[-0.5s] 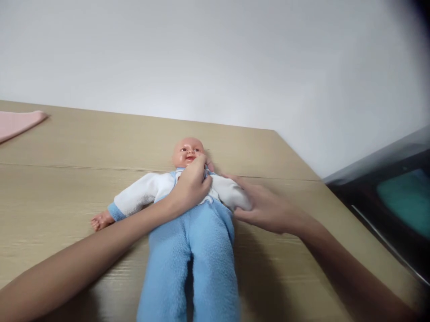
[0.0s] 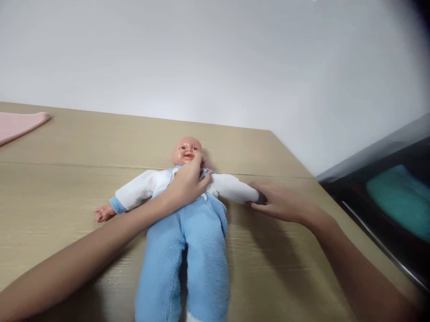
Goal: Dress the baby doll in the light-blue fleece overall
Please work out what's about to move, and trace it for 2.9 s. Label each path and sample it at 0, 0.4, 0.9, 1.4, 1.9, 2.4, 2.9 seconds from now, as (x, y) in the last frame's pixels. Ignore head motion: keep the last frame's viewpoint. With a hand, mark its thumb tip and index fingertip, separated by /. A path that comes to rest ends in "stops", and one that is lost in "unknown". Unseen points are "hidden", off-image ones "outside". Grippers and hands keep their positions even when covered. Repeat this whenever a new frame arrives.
baby doll in light-blue fleece overall: (187, 212) (186, 214) (186, 212) (186, 208) (186, 213) (184, 211) (178, 212)
left hand: (208, 173)/(207, 170) (173, 182)/(178, 183) (155, 194)/(153, 201) (147, 194)/(151, 197) (198, 191)/(198, 183) (234, 190)/(227, 177) (198, 150)/(194, 154)
right hand: (248, 202)/(247, 195) (225, 205)/(222, 204) (216, 195)/(221, 194) (221, 200)/(222, 197) (248, 204)/(248, 193) (260, 202)/(256, 187) (208, 205)/(204, 191)

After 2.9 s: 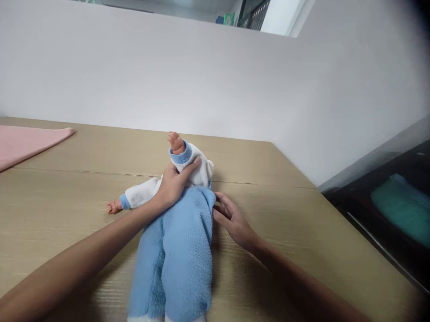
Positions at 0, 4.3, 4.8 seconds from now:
right hand: (209, 208)/(206, 197) (184, 190)/(191, 191) (187, 188)/(196, 189)

